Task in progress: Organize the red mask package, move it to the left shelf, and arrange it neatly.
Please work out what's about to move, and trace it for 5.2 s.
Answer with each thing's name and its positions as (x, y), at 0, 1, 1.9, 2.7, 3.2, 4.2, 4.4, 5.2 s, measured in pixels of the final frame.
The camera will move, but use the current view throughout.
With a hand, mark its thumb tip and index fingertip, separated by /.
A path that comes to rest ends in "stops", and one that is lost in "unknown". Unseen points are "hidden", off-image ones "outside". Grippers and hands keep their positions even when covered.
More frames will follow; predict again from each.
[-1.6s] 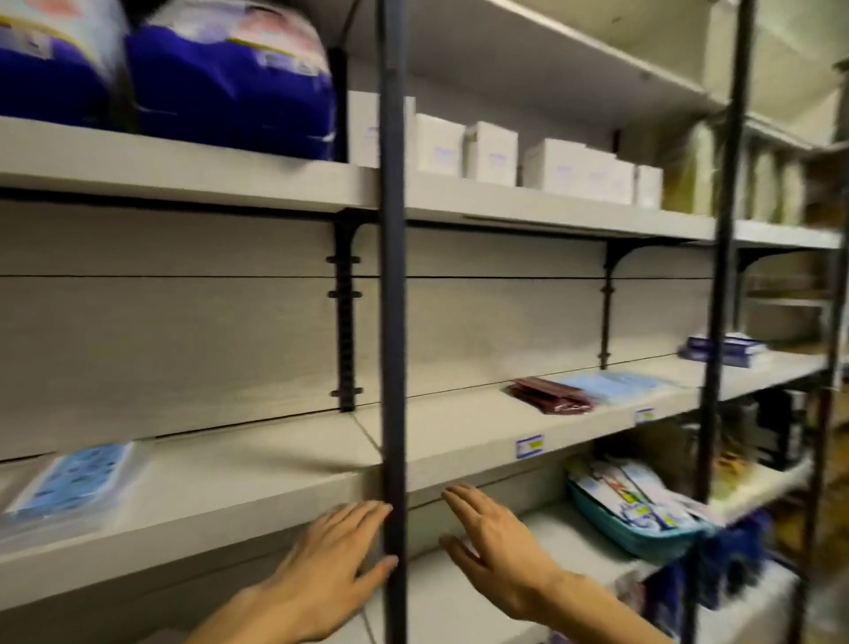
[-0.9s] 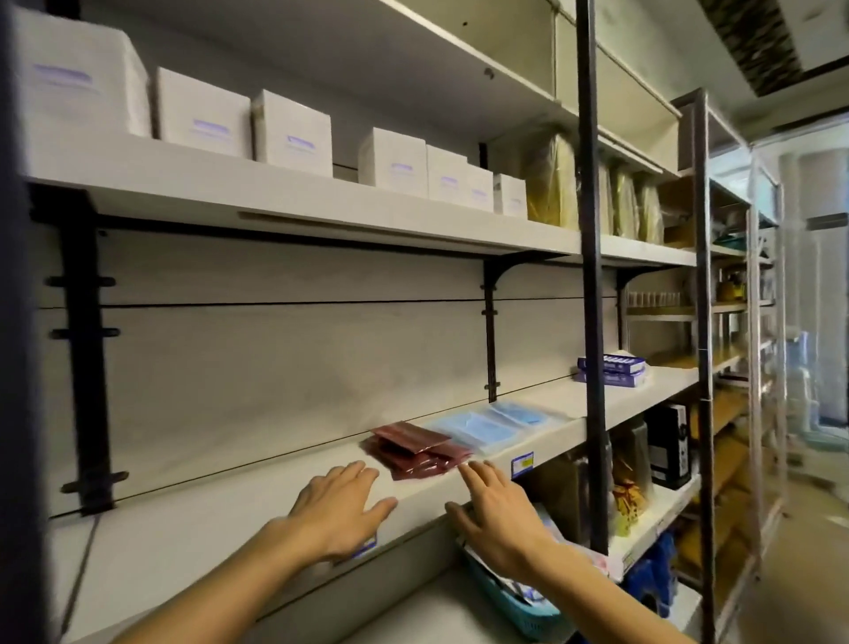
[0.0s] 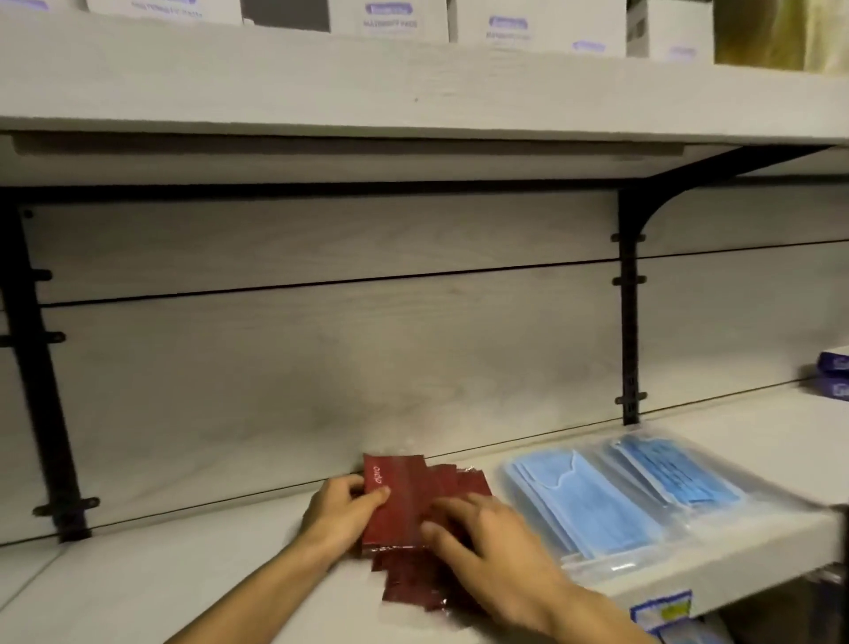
stack of red mask packets: (397, 501) (302, 552) (275, 550) (257, 556) (261, 574) (239, 530) (239, 535) (227, 546)
left hand: (391, 490)/(390, 498) (279, 546)/(288, 534) (259, 503)/(273, 512) (243, 558)/(245, 519) (254, 566)/(257, 528) (213, 523)/(231, 508) (211, 498)/(225, 505) (209, 515)/(223, 519)
right hand: (423, 522)/(429, 505) (386, 589)/(412, 536) (292, 509)/(310, 462) (335, 529)/(334, 500) (336, 507)/(337, 494) (314, 497)/(354, 538) (334, 570)/(372, 528) (397, 462)/(385, 469)

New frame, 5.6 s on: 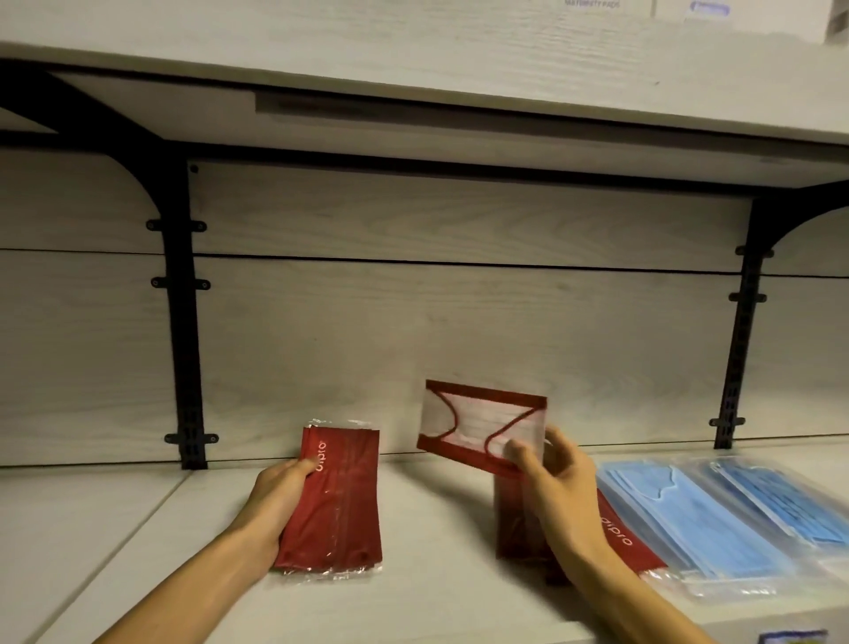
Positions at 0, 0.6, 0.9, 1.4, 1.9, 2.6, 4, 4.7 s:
stack of red mask packets: (334, 499) (370, 510) (369, 509) (364, 508) (351, 508) (358, 506) (446, 491) (407, 493)
left hand: (318, 461)/(330, 471) (365, 495)/(364, 477) (360, 486)/(357, 467) (351, 485)/(363, 477) (360, 489)/(361, 470) (346, 454)/(361, 475) (440, 468)/(444, 472) (403, 467)/(406, 471)
right hand: (509, 445)/(517, 426) (390, 582)/(374, 499) (415, 507)/(423, 471) (457, 485)/(458, 484) (439, 471)/(464, 455) (464, 463)/(473, 480) (559, 516)/(606, 524) (562, 518)/(575, 504)

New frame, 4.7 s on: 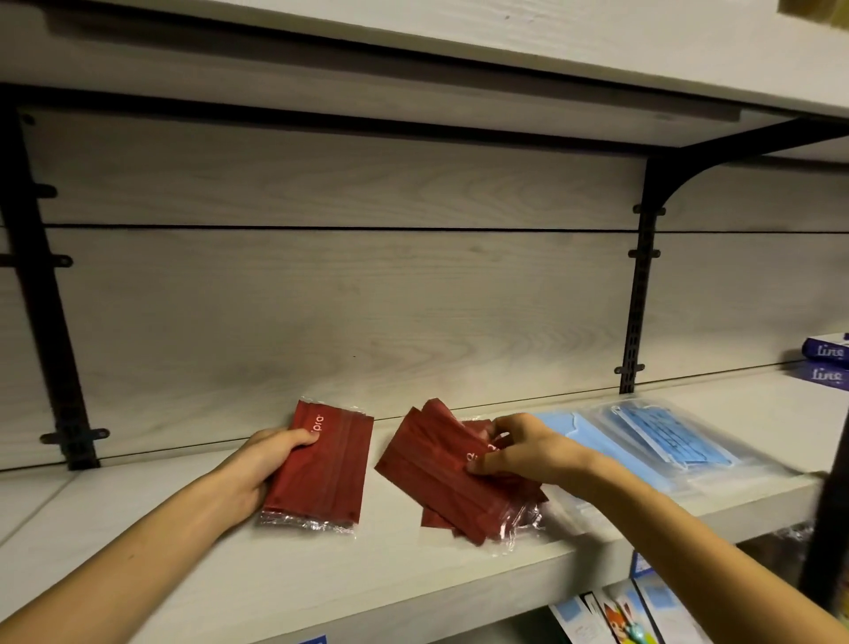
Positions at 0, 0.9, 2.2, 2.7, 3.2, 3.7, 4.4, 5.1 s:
stack of red mask packets: (322, 466) (247, 488) (288, 459) (320, 475) (381, 476) (354, 467) (356, 481) (325, 488)
left hand: (317, 441)/(322, 444) (307, 462)/(312, 452) (306, 431)/(311, 432) (322, 458)/(328, 447) (379, 450)/(384, 449) (359, 424)/(373, 447) (358, 453)/(362, 453) (345, 437)/(327, 406)
right hand: (469, 471)/(481, 457) (333, 443)/(317, 413) (341, 451)/(364, 424) (407, 425)/(416, 422) (494, 436)/(495, 449) (445, 476)/(411, 472) (484, 449)/(529, 462) (506, 431)/(511, 441)

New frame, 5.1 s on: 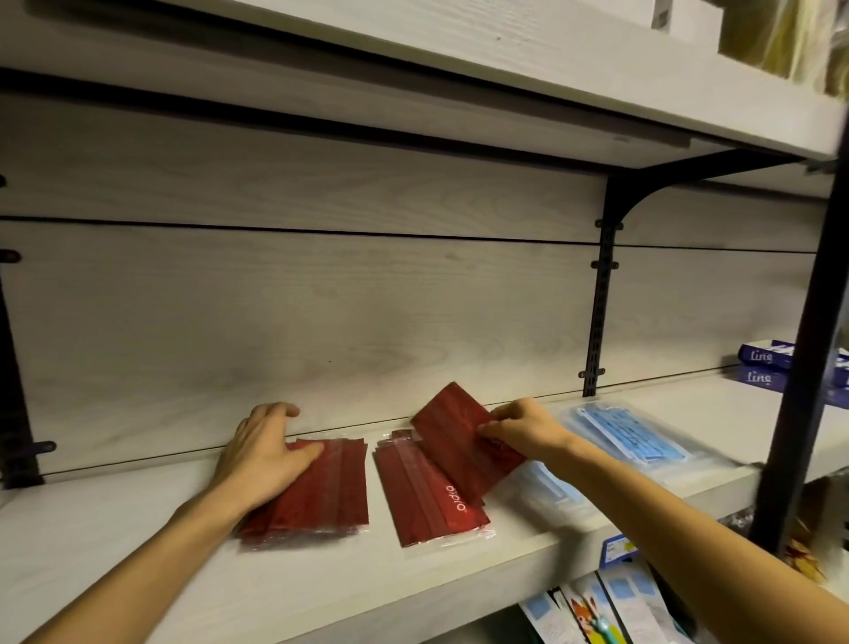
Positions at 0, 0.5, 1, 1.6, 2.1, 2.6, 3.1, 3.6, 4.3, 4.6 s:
stack of red mask packets: (316, 489) (273, 507) stops
small bunch of red mask packets: (428, 490) (428, 490) (428, 490) (428, 490) (424, 472) (457, 414) (418, 477) (434, 442) (314, 458) (276, 395)
left hand: (321, 443)/(301, 412) (374, 449)/(343, 412) (338, 440)/(339, 414) (321, 435)/(321, 414) (309, 427)/(316, 412) (317, 426)/(318, 409) (312, 431)/(316, 418) (325, 440)/(330, 425) (336, 427)/(330, 418) (301, 398)/(291, 393)
right hand: (481, 433)/(485, 442) (404, 448)/(401, 465) (453, 475)/(469, 478) (484, 412)/(483, 416) (434, 472)/(451, 470) (484, 411)/(483, 413) (429, 475)/(441, 460) (462, 425)/(462, 429) (362, 449)/(374, 428) (369, 416)/(362, 436)

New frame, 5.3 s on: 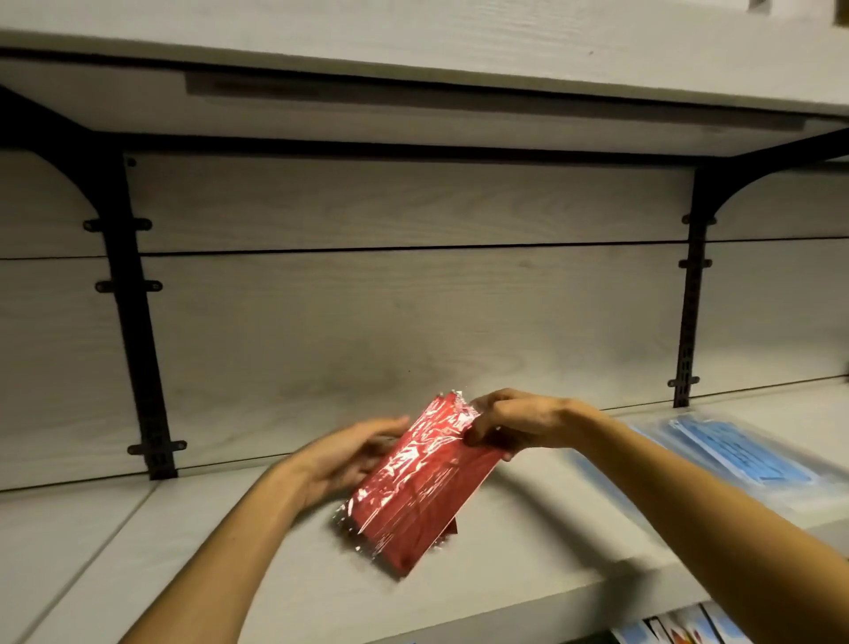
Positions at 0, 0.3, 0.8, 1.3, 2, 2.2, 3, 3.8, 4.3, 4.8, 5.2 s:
stack of red mask packets: (398, 515) (398, 489) (413, 481) (418, 479) (389, 440) (383, 432) (385, 448) (384, 459) (371, 493) (381, 530) (354, 515)
small bunch of red mask packets: (424, 481) (393, 459) hidden hidden hidden hidden hidden hidden hidden hidden hidden
left hand: (409, 422)/(412, 442) (394, 443)/(398, 443) (418, 438)/(401, 445) (392, 453)/(393, 437) (368, 391)/(362, 400) (356, 389)/(362, 400) (326, 455)/(321, 429) (324, 473)/(316, 435) (314, 473)/(321, 461) (335, 490)/(328, 471) (300, 503)/(287, 490)
right hand: (471, 442)/(462, 438) (440, 415)/(451, 427) (423, 468)/(424, 457) (420, 461)/(435, 443) (402, 483)/(403, 439) (407, 486)/(406, 449) (440, 457)/(438, 437) (435, 452)/(433, 428) (427, 442)/(425, 441) (403, 503)/(395, 508) (380, 492)/(391, 510)

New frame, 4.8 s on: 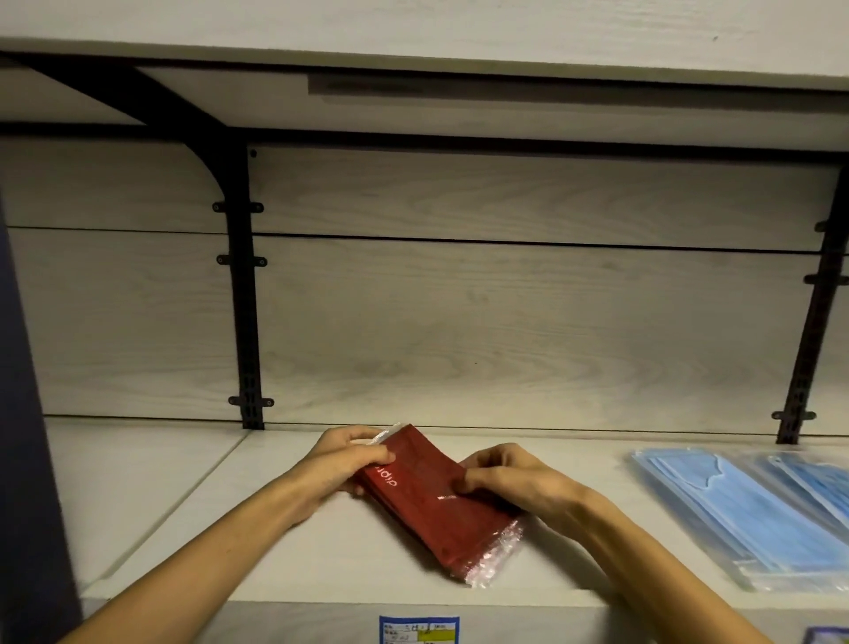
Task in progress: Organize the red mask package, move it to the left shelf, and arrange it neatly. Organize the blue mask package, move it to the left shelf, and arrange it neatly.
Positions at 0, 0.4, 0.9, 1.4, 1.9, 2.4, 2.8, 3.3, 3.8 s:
stack of red mask packets: (438, 503) (415, 485) (363, 496) (252, 509) (242, 508) (351, 457) stops
clear pack of light blue masks: (743, 511) (743, 511) (743, 511) (743, 511) (743, 511) (743, 511) (747, 506) (691, 486) (584, 475)
left hand: (397, 462)/(392, 444) (365, 468)/(354, 455) (330, 454)/(339, 474) (236, 488)/(241, 484) (250, 447)/(241, 446) (562, 486)/(535, 460) (693, 488)/(659, 481) (653, 466)/(638, 460) (552, 467)/(526, 444)
right hand: (459, 487)/(450, 490) (438, 472)/(446, 491) (385, 480)/(411, 500) (287, 486)/(317, 495) (318, 457)/(350, 496) (594, 448)/(594, 432) (749, 494)/(760, 492) (683, 492)/(689, 498) (599, 486)/(589, 492)

